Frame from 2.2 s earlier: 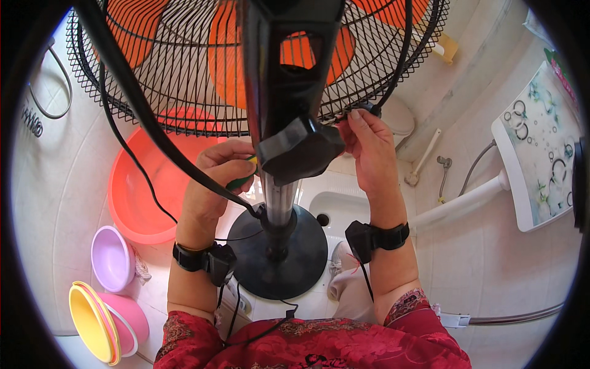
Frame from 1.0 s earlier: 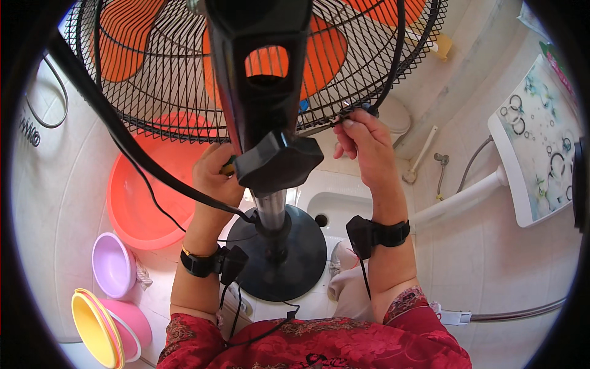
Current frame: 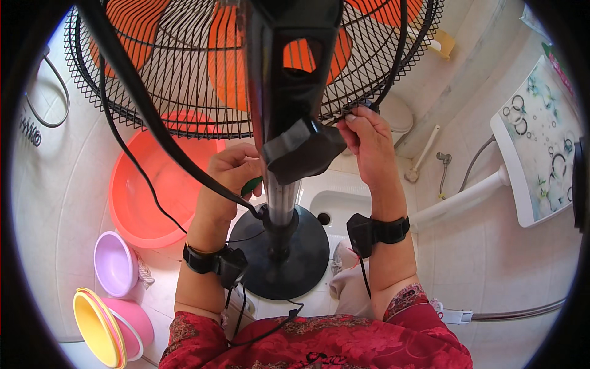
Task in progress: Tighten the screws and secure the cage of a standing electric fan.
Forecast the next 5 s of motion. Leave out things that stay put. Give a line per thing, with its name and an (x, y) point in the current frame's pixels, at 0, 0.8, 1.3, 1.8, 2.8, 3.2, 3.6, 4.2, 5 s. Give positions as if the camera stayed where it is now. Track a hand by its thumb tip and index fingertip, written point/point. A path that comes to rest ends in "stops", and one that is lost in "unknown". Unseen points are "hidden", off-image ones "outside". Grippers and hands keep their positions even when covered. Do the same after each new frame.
green and yellow screwdriver: (257, 181) (245, 166) (252, 183) hidden hidden hidden hidden hidden hidden
left hand: (259, 161)/(262, 160) (261, 164)/(264, 158) (259, 170)/(261, 146) (247, 153)/(251, 155) (262, 166)/(262, 156) (259, 170)/(260, 154) (261, 168)/(258, 154) (263, 163)/(253, 150) (260, 162)/(252, 149)

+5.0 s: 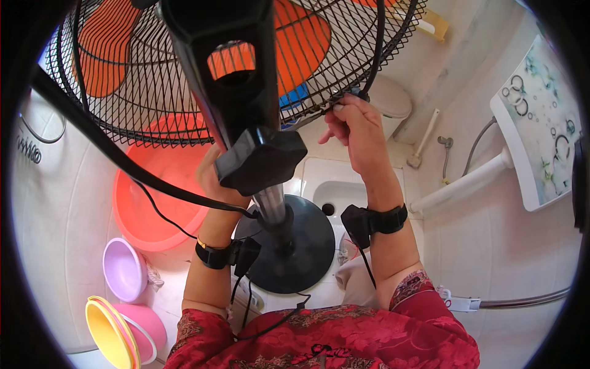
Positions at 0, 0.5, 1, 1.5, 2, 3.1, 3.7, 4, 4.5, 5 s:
green and yellow screwdriver: hidden hidden (255, 190) (254, 185) (288, 153) (276, 160) stops
left hand: (254, 158)/(245, 145) (255, 159)/(249, 149) (268, 153)/(274, 157) (260, 158)/(268, 156) (263, 158)/(270, 159) (266, 166)/(266, 165) stops
right hand: (339, 107)/(326, 111) (341, 105)/(327, 111) (342, 104)/(328, 110) (349, 100)/(342, 102) (342, 100)/(335, 107) (336, 110)/(329, 108) stops

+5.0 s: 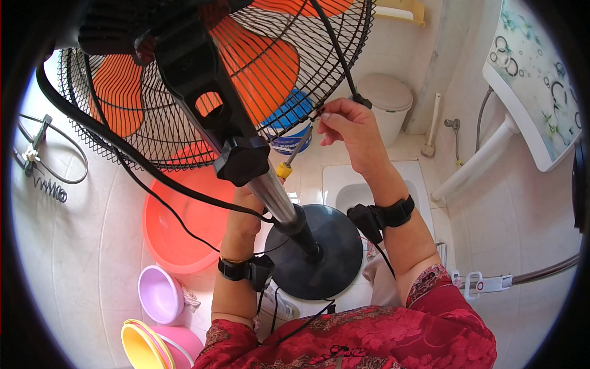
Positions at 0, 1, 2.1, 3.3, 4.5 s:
green and yellow screwdriver: (283, 171) (283, 172) (283, 171) (282, 171) (347, 159)
left hand: (275, 177)/(276, 177) (276, 179)/(277, 180) (273, 177)/(275, 180) (274, 177)/(277, 177) (279, 184)/(287, 174)
right hand: (326, 115)/(321, 113) (326, 112)/(321, 110) (326, 114)/(319, 111) (312, 132)/(311, 133) (359, 134)/(347, 142)

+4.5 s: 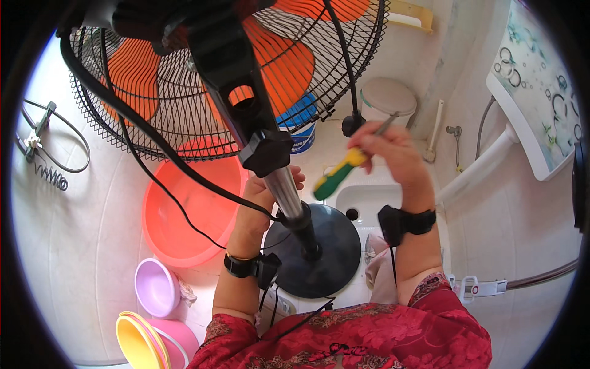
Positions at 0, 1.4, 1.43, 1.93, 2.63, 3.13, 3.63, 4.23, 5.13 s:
green and yellow screwdriver: (355, 158) (389, 103) (393, 104) (385, 108) (371, 214) (280, 279) (238, 254) (242, 254) (255, 251)
left hand: (286, 180)/(294, 170) (270, 178)/(305, 180) (270, 179)/(305, 180) (278, 176)/(308, 178) (259, 210)/(270, 209) (288, 288)/(293, 283) (248, 261)/(252, 266) (253, 262)/(256, 267) (265, 260)/(266, 265)
right hand: (367, 134)/(355, 142) (415, 95)/(396, 95) (416, 95)/(397, 95) (408, 97)/(391, 97) (393, 188)/(377, 195) (288, 266)/(284, 263) (274, 179)/(293, 139) (275, 144)/(286, 146) (290, 170)/(287, 163)

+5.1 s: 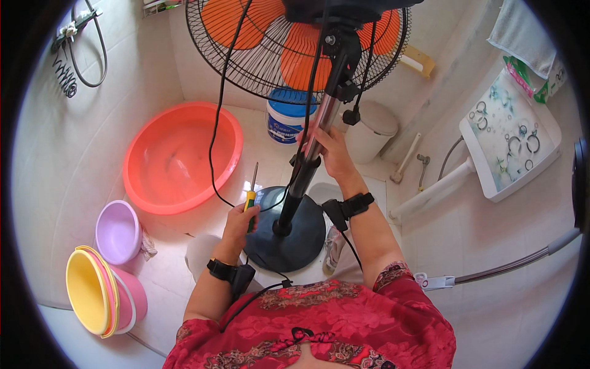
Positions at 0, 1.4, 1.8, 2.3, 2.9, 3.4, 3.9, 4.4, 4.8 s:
green and yellow screwdriver: (251, 197) (281, 130) (305, 131) (299, 133) (262, 154) (277, 144) (292, 129) (289, 136) (282, 139)
left hand: (257, 207)/(256, 212) (294, 145)/(289, 130) (310, 138)/(302, 127) (312, 140)/(298, 133) (271, 167)/(267, 155) (265, 147)/(271, 147) (285, 126)/(290, 121) (286, 129)/(291, 124) (284, 129)/(288, 125)
right hand: (315, 128)/(311, 126) (344, 103)/(335, 106) (341, 102)/(333, 107) (346, 104)/(340, 109) stops

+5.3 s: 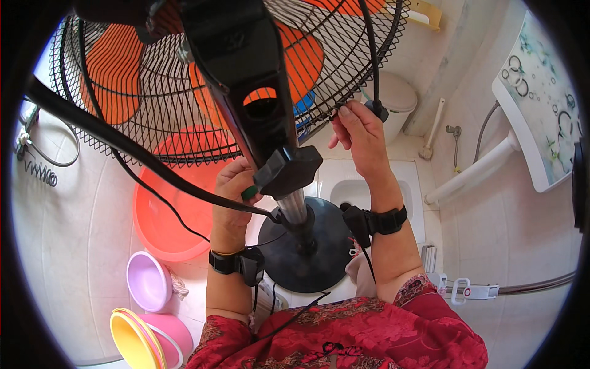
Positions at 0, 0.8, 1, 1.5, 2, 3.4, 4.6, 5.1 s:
green and yellow screwdriver: (254, 190) (294, 158) (292, 156) (297, 153) (300, 153) (314, 152) (264, 158) (263, 166)
left hand: (252, 173)/(257, 165) (264, 168)/(271, 158) (270, 166)/(276, 156) (291, 165)/(287, 155) (292, 169)/(292, 155) (303, 160)/(304, 159) (266, 166)/(261, 150) (251, 160)/(252, 153)
right hand: (343, 108)/(336, 121) (349, 108)/(344, 119) (354, 106)/(349, 116) (374, 110)/(366, 98) (365, 108)/(355, 96) (368, 108)/(360, 95) (348, 111)/(338, 116) (346, 107)/(336, 112)

